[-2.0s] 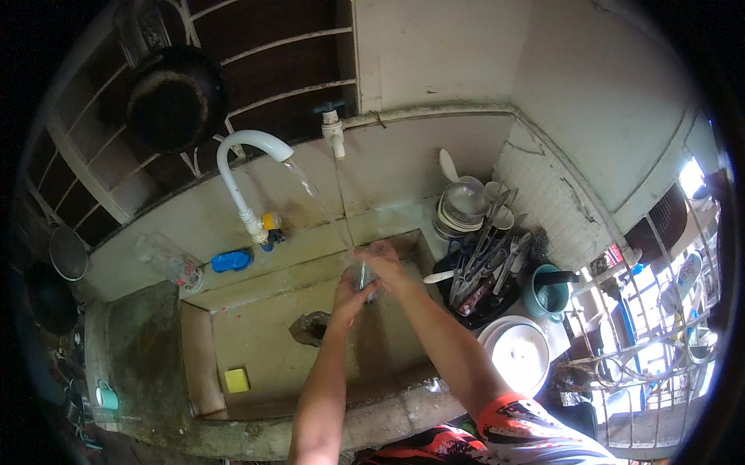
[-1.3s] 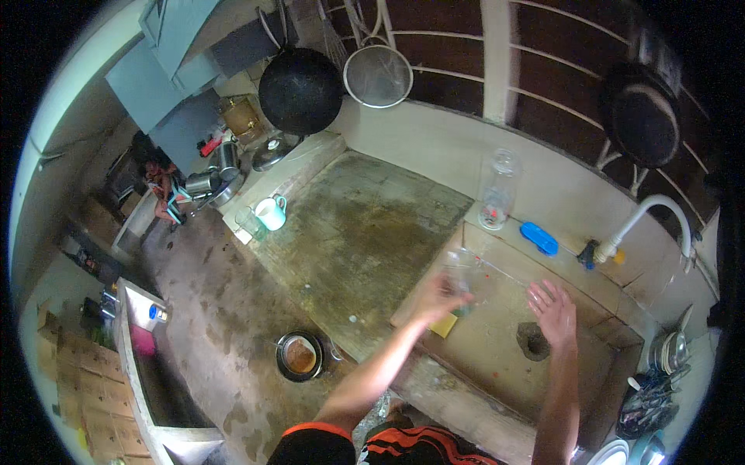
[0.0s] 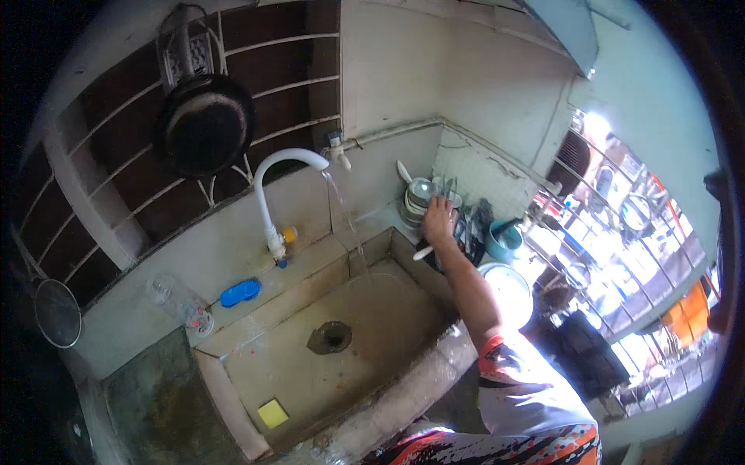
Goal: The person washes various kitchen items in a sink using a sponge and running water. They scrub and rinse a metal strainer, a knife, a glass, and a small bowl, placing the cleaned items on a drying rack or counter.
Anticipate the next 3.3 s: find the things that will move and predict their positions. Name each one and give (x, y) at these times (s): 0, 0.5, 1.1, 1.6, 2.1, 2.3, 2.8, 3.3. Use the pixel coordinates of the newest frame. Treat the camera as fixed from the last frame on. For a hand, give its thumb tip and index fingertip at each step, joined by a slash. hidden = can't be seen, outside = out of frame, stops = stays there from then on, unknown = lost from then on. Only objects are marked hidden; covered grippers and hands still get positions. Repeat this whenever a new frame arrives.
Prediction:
small steel bowl: (423, 191) (363, 248) (360, 268) (359, 270) (374, 278) (327, 295) (151, 407) (150, 403)
small white bowl: hidden (422, 201) (422, 201) (422, 201) (422, 201) (420, 196) (389, 224) (360, 279)
left hand: outside (322, 304)/(319, 300) (348, 267)/(354, 263) (339, 269)/(353, 266) (365, 269)/(362, 266) (331, 301)/(309, 281) (150, 418)/(154, 417) (318, 303)/(317, 300)
right hand: (428, 215)/(434, 202) (371, 263)/(371, 256) (356, 268)/(353, 272) (359, 289)/(353, 276) (362, 260)/(367, 272) (409, 228)/(407, 219) (395, 237)/(394, 228) (368, 268)/(362, 270)

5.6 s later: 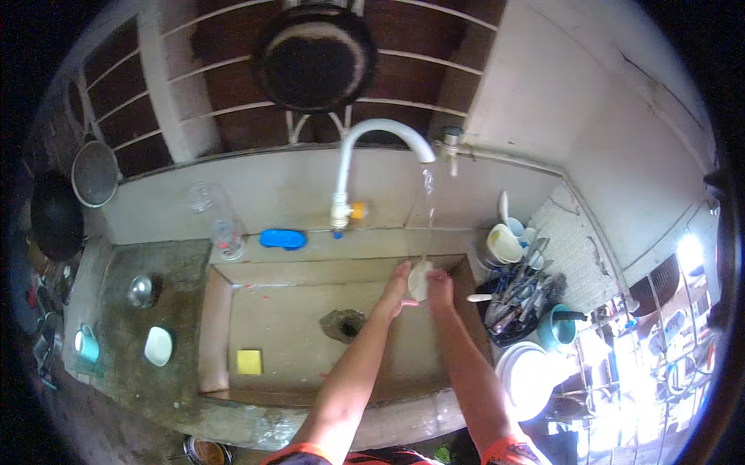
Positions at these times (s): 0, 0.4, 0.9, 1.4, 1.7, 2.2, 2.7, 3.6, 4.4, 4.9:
small white bowl: (419, 280) (418, 279) (265, 287) (159, 337) (158, 341) (158, 341) (158, 341) hidden hidden hidden
small white bowl with yellow patch: (504, 244) (504, 244) (500, 236) (419, 280) (414, 282) (425, 279) (355, 291) (159, 338) (159, 338) hidden
small white bowl: hidden hidden hidden (498, 241) (498, 241) (498, 241) (497, 233) (414, 277) (420, 297) (167, 323)
left hand: (405, 267)/(413, 271) (400, 277)/(411, 276) (257, 301)/(252, 293) (149, 340)/(148, 340) (366, 293)/(362, 287) (404, 278)/(414, 277) (346, 295)/(344, 288) (389, 270)/(396, 274) (408, 273)/(424, 280) (152, 326)/(146, 316)
right hand: (426, 277)/(422, 276) (409, 298)/(413, 295) (504, 253)/(506, 246) (438, 277)/(432, 273) (426, 279)/(421, 278) (409, 296)/(411, 295) (500, 249)/(503, 240) (423, 279)/(420, 273) (425, 291)/(418, 281) (486, 236)/(488, 237)

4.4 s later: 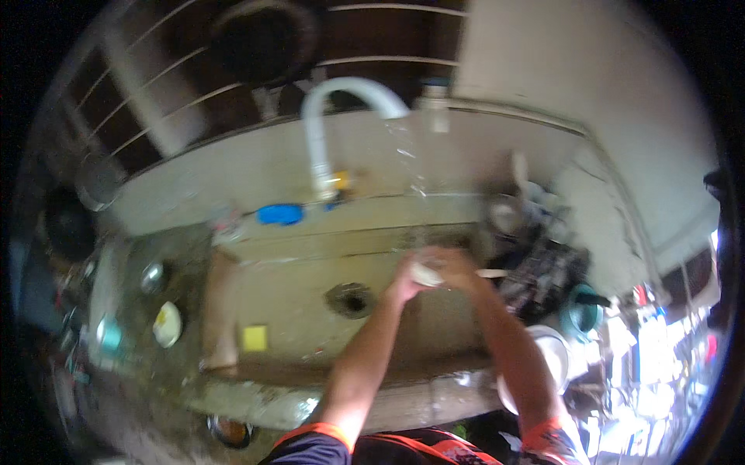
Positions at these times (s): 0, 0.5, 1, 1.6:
small white bowl: (425, 274) (176, 309) (162, 323) (162, 323)
small steel bowl: (504, 215) (495, 214) (426, 256) (428, 264)
left hand: (413, 248)/(432, 255) (162, 314)/(157, 304) (233, 303)/(230, 294) (418, 244)/(425, 243)
right hand: (430, 268)/(423, 257) (501, 206)/(504, 206) (442, 249)/(435, 246) (420, 250)/(416, 250)

